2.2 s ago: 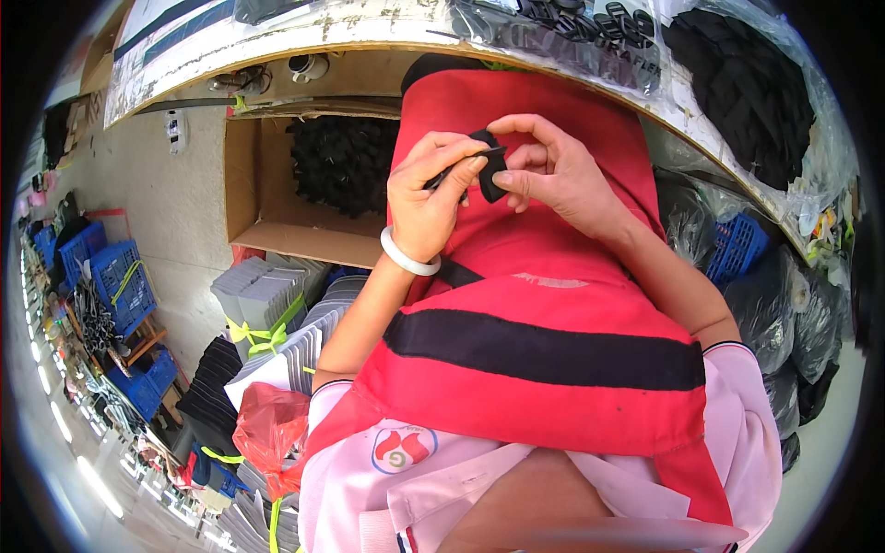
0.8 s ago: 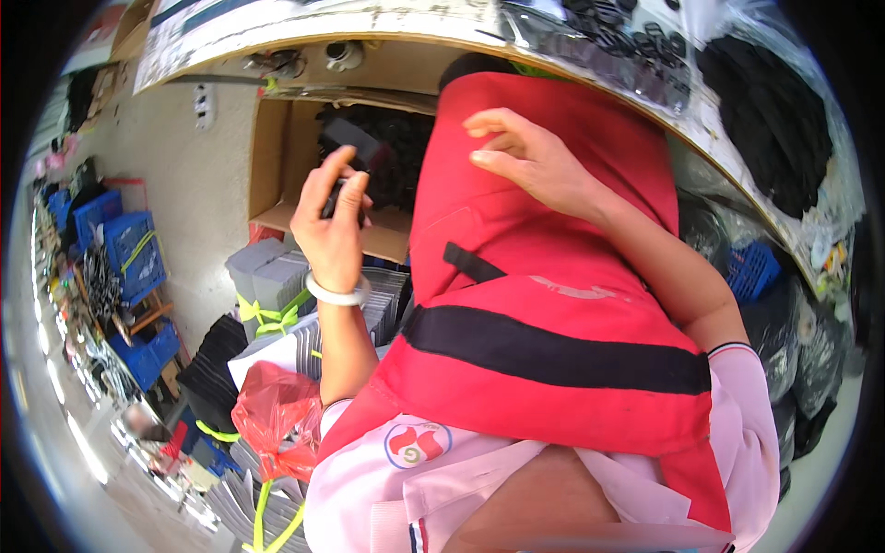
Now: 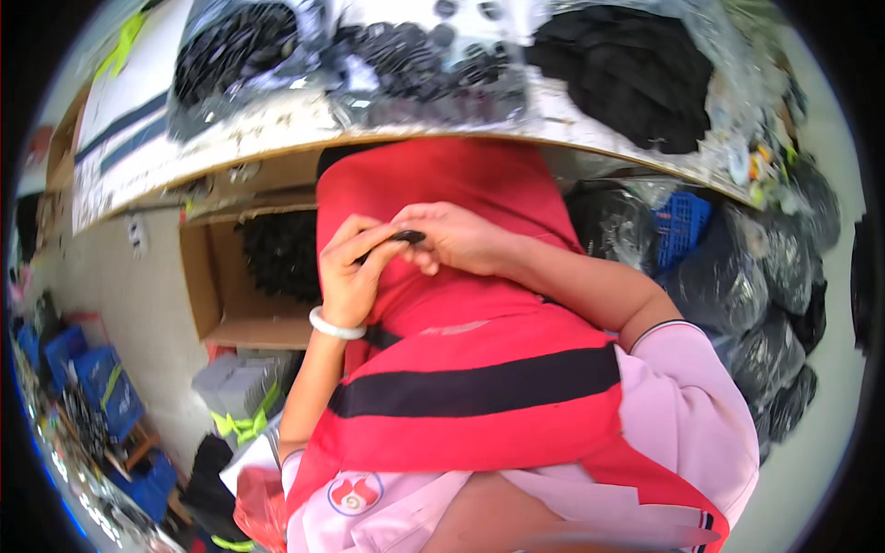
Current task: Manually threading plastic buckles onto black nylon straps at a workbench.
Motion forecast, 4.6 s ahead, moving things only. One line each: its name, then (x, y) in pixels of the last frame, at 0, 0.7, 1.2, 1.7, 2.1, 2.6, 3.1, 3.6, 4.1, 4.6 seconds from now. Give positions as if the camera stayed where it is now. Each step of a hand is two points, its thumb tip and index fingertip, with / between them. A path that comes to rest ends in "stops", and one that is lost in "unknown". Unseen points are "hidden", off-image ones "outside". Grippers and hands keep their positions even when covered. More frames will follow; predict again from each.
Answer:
handful of black plastic buckles: (365, 256) (390, 244) (409, 234) (398, 219) (402, 226) (407, 235) (383, 233) hidden hidden hidden
black plastic buckle: (407, 236) (424, 199) (432, 196) (435, 186) (435, 204) (417, 188) (425, 200) (436, 248) hidden hidden
black nylon strap: hidden hidden (604, 51) (490, 246) (477, 234) (439, 205) (433, 220) (426, 245) hidden hidden
left hand: (394, 245)/(396, 227) (408, 211)/(421, 219) (422, 197)/(428, 209) (433, 209)/(433, 195) (428, 215)/(428, 197) (416, 196)/(420, 190) (417, 215)/(418, 199) (423, 262)/(426, 247) (269, 306)/(262, 293) outside
right hand: (401, 223)/(394, 233) (510, 232)/(487, 226) (593, 58)/(585, 42) (451, 195)/(451, 214) (445, 188)/(436, 193) (448, 197)/(449, 199) (439, 199)/(441, 207) (435, 222)/(435, 221) (392, 267)/(380, 248) (639, 545)/outside

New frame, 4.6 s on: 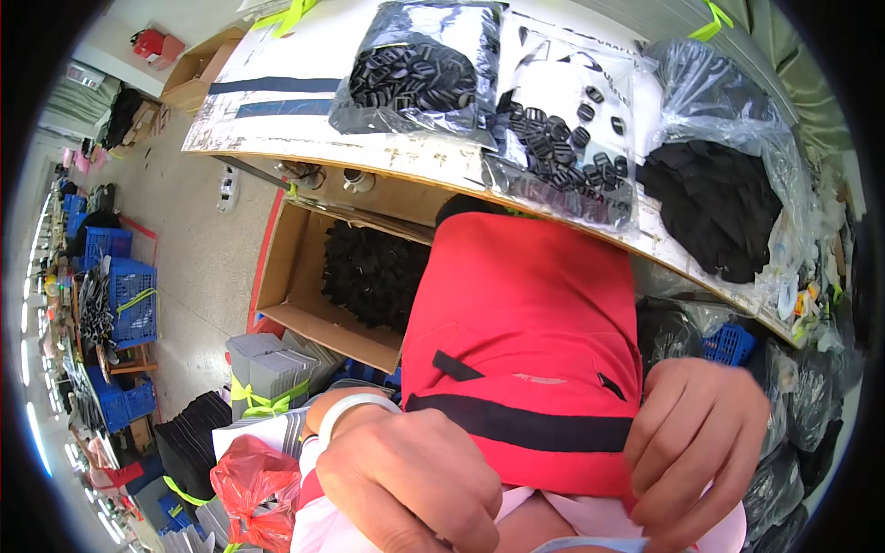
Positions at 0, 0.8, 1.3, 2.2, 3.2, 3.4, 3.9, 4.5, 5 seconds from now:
handful of black plastic buckles: hidden hidden (601, 488) (531, 315) (505, 290) (513, 316) (497, 311) (490, 282) (489, 277)
black nylon strap: hidden hidden hidden (672, 216) (555, 259) (540, 276) (552, 268) (529, 270) (543, 286)
black plastic buckle: hidden hidden hidden hidden (554, 275) (539, 304) (531, 243) stops
black plastic buckle: hidden hidden hidden hidden hidden hidden (524, 292) (519, 276) (522, 259)
left hand: outside (609, 515)/(604, 504) (620, 477)/(612, 488) (550, 292)/(562, 288) (527, 266)/(540, 267) (532, 286)/(539, 304) (521, 292)/(523, 299) (519, 281)/(519, 280) (517, 275)/(516, 271)
right hand: (672, 527)/(667, 544) (667, 441)/(666, 454) (542, 349)/(538, 338) (670, 225)/(676, 228) (568, 271)/(560, 270) (550, 298)/(545, 293) (563, 286)/(557, 273) (539, 270)/(529, 270) (551, 269)/(543, 275)

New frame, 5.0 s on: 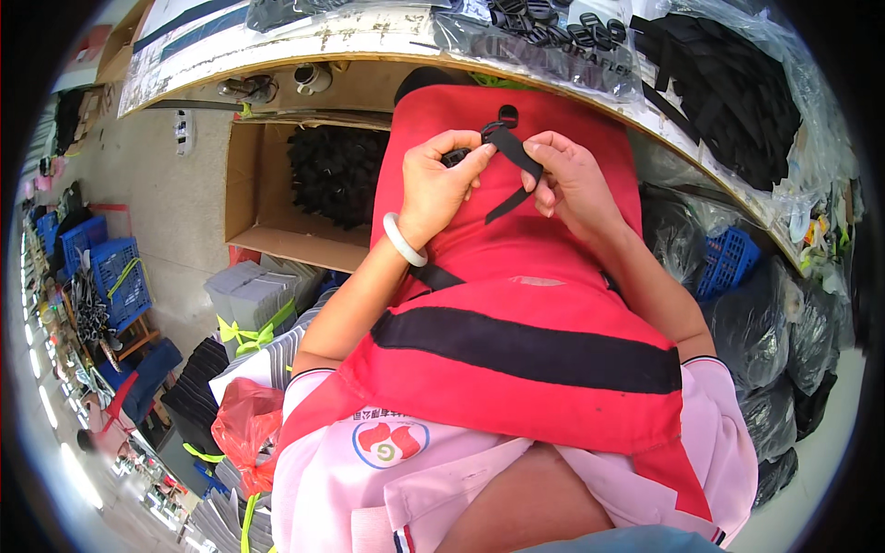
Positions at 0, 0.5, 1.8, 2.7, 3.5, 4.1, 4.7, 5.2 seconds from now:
handful of black plastic buckles: (454, 158) hidden (449, 177) hidden hidden (371, 217) (435, 168) (456, 172)
black nylon strap: (523, 163) (519, 169) (484, 151) (488, 183) (478, 206) hidden hidden hidden
black plastic buckle: (507, 115) (507, 115) (507, 115) (507, 115) (507, 115) (490, 130) (500, 156) (528, 189)
black plastic buckle: (494, 133) (503, 126) (480, 146) (490, 190) (480, 216) hidden hidden hidden
left hand: (488, 152)/(487, 147) (495, 143)/(488, 136) (474, 160)/(478, 140) (477, 196)/(485, 183) (465, 220)/(475, 211) (381, 184)/(387, 175) (463, 174)/(470, 163) (509, 189)/(514, 184)
right hand: (531, 142)/(522, 151) (538, 124)/(525, 130) (500, 144)/(500, 157) (505, 147)/(499, 154) (477, 180)/(477, 184) (491, 133)/(505, 134) (493, 166)/(492, 149) (517, 181)/(519, 175)

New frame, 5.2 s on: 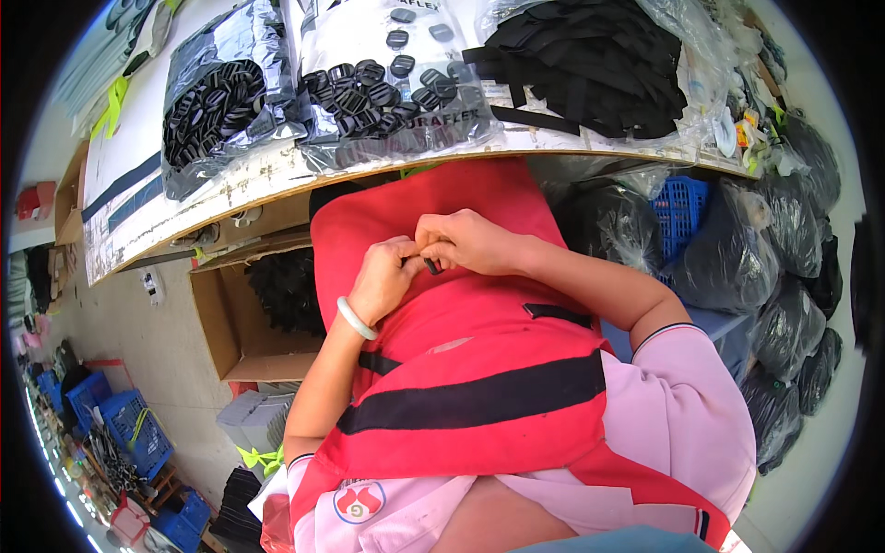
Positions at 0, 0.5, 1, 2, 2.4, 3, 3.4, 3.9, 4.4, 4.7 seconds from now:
handful of black plastic buckles: (377, 267) (394, 265) (414, 263) (365, 258) (365, 263) (374, 274) (379, 281) (373, 274) (363, 287) (357, 295)
black plastic buckle: (431, 263) (428, 251) (425, 240) (386, 226) (385, 231) (393, 238) (389, 244) (381, 236) (396, 273) (397, 281)
black nylon strap: hidden hidden hidden (410, 253) (407, 241) (434, 240) (411, 282) (397, 250) (394, 267) (392, 269)
left hand: (427, 263)/(431, 256) (461, 273)/(468, 269) (425, 236)/(429, 235) (391, 241)/(389, 228) (391, 244)/(390, 232) (389, 256)/(388, 240) (376, 241)/(391, 237) (378, 242)/(380, 230) (391, 282)/(389, 269) (391, 289)/(391, 277)
right hand: (427, 254)/(428, 248) (461, 268)/(457, 262) (487, 81)/(484, 72) (399, 232)/(416, 246) (400, 230)/(419, 247) (403, 224)/(409, 236) (401, 239)/(398, 234) (401, 244)/(409, 250) (402, 247)/(400, 250) (399, 241)/(399, 238)

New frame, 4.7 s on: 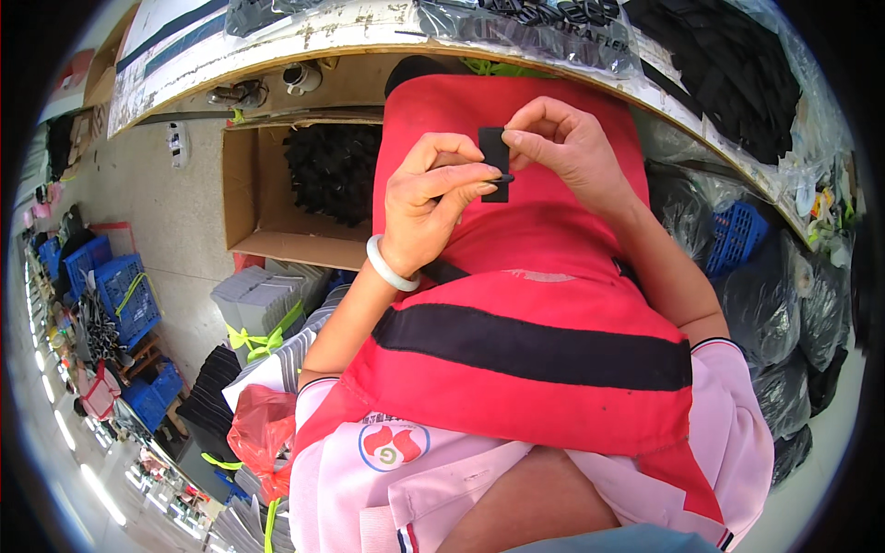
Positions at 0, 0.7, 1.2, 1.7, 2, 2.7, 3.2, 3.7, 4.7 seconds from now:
handful of black plastic buckles: (438, 181) (415, 196) (448, 180) (479, 165) (497, 169) (472, 159) (470, 161) hidden hidden
black nylon strap: (671, 88) (671, 88) (671, 88) (655, 114) (602, 149) (563, 189) (567, 181) (549, 177) (508, 141)
black plastic buckle: hidden hidden (496, 160) (510, 135) (536, 136) (511, 124) (508, 124) (507, 134) (516, 145)
left hand: (485, 186)/(494, 172) (448, 200)/(436, 139) (497, 165)/(503, 166) (496, 130)/(498, 136) (520, 136)/(526, 146) (510, 145)/(516, 132) (506, 144)/(512, 128) (494, 144)/(501, 132) (499, 157)/(506, 141)
right hand: (513, 137)/(510, 135) (449, 188)/(439, 187) (510, 152)/(506, 155) (642, 73)/(649, 64) (594, 114)/(586, 104) (535, 125)/(528, 144) (534, 121)/(527, 140) (525, 122)/(508, 129) (529, 138)/(518, 144)

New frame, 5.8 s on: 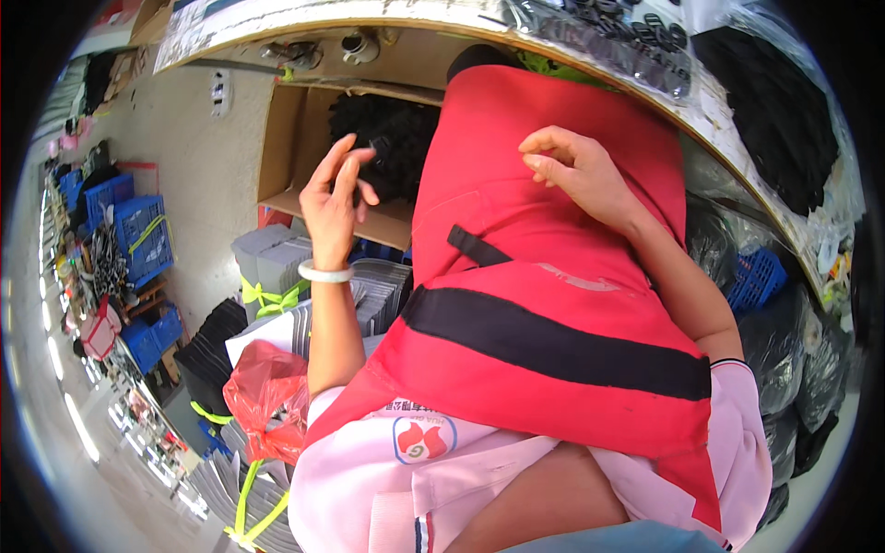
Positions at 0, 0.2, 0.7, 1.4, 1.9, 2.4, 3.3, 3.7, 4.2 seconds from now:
handful of black plastic buckles: hidden (470, 183) (519, 152) (529, 143) (535, 138) (531, 133) (522, 124) hidden hidden
black plastic buckle: hidden hidden (545, 127) (559, 141) (558, 134) (568, 107) (573, 109) (573, 112) (559, 112)
black nylon strap: hidden hidden hidden (692, 54) (702, 52) (712, 72) (601, 168) (575, 139) (578, 123)
left hand: (369, 161)/(368, 137) (466, 138)/(482, 124) (529, 114)/(556, 118) (563, 143)/(565, 142) (567, 139)/(569, 139) (555, 107)/(567, 111) (564, 122)/(567, 113) (559, 122)/(563, 104) (551, 106)/(558, 105)
right hand: (528, 161)/(520, 154) (501, 174)/(498, 177) (561, 128)/(555, 136) (701, 72)/(696, 47) (713, 86)/(712, 68) (747, 95)/(749, 78) (595, 126)/(588, 133) (597, 101)/(582, 102) (594, 122)/(588, 120)

